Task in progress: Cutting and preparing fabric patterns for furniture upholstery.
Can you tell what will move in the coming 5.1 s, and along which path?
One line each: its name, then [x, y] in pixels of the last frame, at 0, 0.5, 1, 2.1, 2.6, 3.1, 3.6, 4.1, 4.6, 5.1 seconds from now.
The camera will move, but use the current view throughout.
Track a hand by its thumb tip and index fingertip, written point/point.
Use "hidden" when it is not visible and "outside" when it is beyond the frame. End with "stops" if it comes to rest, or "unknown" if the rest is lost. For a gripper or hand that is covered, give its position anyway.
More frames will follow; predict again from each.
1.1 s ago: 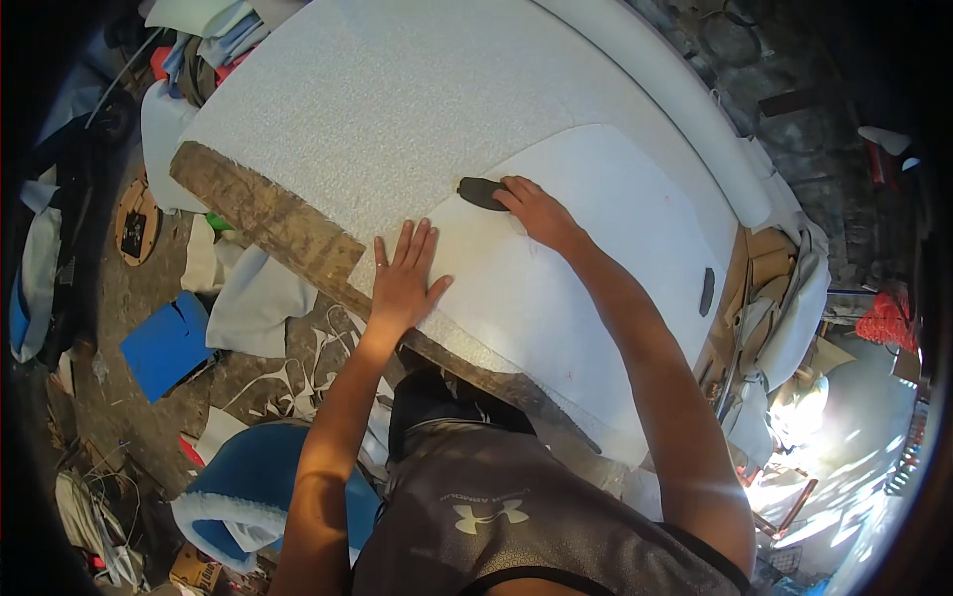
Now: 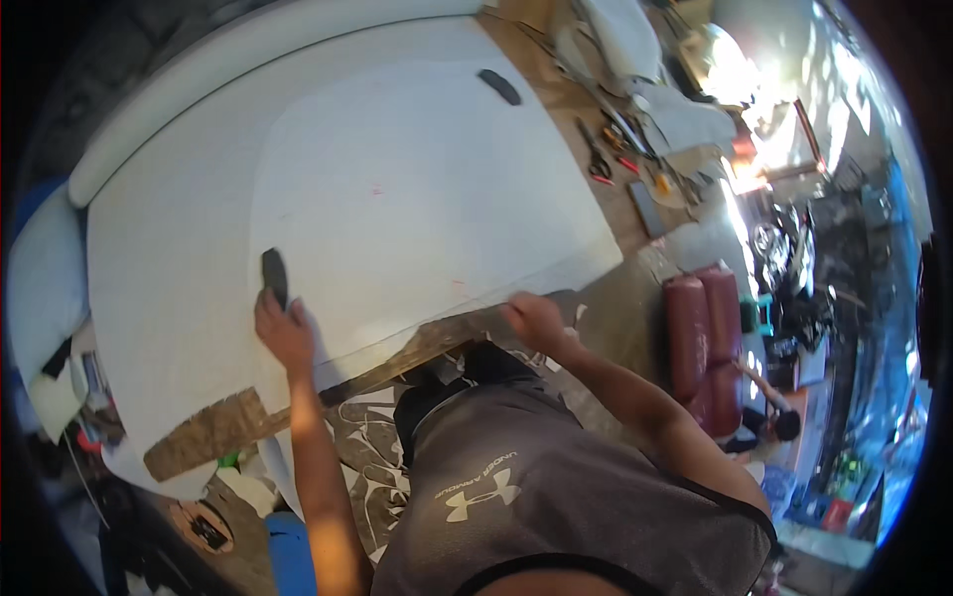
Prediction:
dark oblong stone weight: [274, 279] [293, 284] [293, 284] [293, 284] [293, 284] hidden hidden hidden hidden hidden
black fabric scissors: [594, 153] [594, 153] [588, 149] [625, 196] [617, 216] [606, 224] [597, 233] [587, 240] [576, 249] [567, 259]
white textured fabric strip: hidden hidden [622, 237] [622, 237] [622, 237] [621, 247] [615, 256] [602, 267] [600, 273] [592, 276]
left hand: [298, 304]/[270, 289] [428, 268]/[391, 248] [538, 256]/[502, 249] [581, 261]/[549, 251] [597, 269]/[555, 265] [595, 269]/[550, 283] [593, 273]/[550, 285] [567, 293]/[551, 298] [567, 297]/[568, 300] [573, 301]/[574, 305]
right hand: [505, 314]/[513, 318] [617, 213]/[622, 208] [587, 165]/[587, 160] [644, 195]/[620, 198] [638, 205]/[613, 215] [628, 214]/[603, 223] [619, 226]/[591, 232] [609, 234]/[579, 238] [599, 245]/[569, 247] [587, 255]/[556, 258]

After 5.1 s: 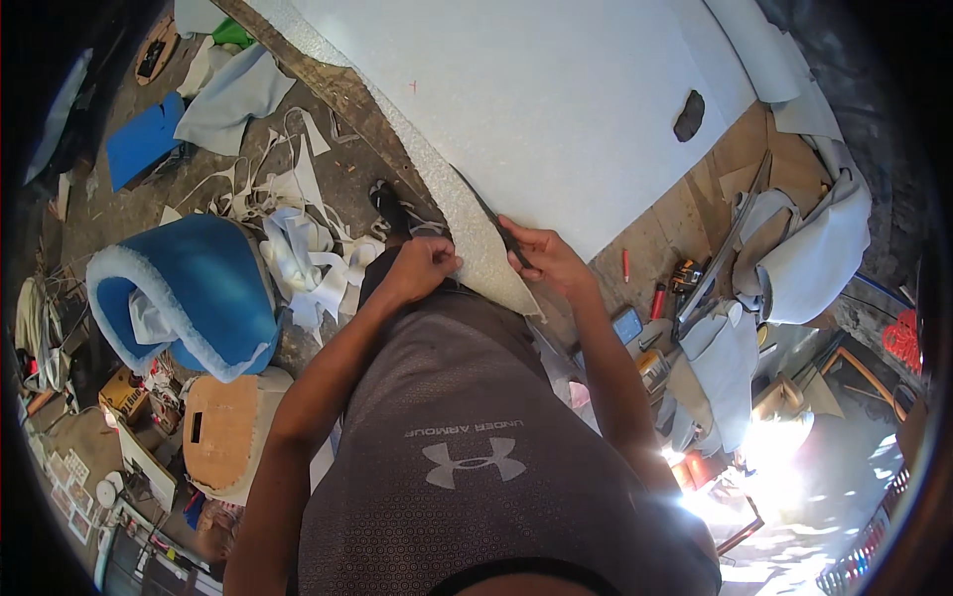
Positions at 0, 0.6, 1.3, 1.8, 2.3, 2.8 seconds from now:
black fabric scissors: [500, 228] [476, 202] [442, 157] [428, 145] [407, 121] [392, 102]
left hand: [452, 264]/[448, 267] [450, 269]/[444, 272] [454, 277]/[448, 274] [458, 285]/[452, 282] [461, 292]/[456, 287] [464, 290]/[459, 287]
right hand: [518, 261]/[501, 221] [493, 236]/[477, 198] [462, 200]/[446, 160] [442, 180]/[429, 145] [421, 153]/[407, 120] [402, 132]/[392, 101]

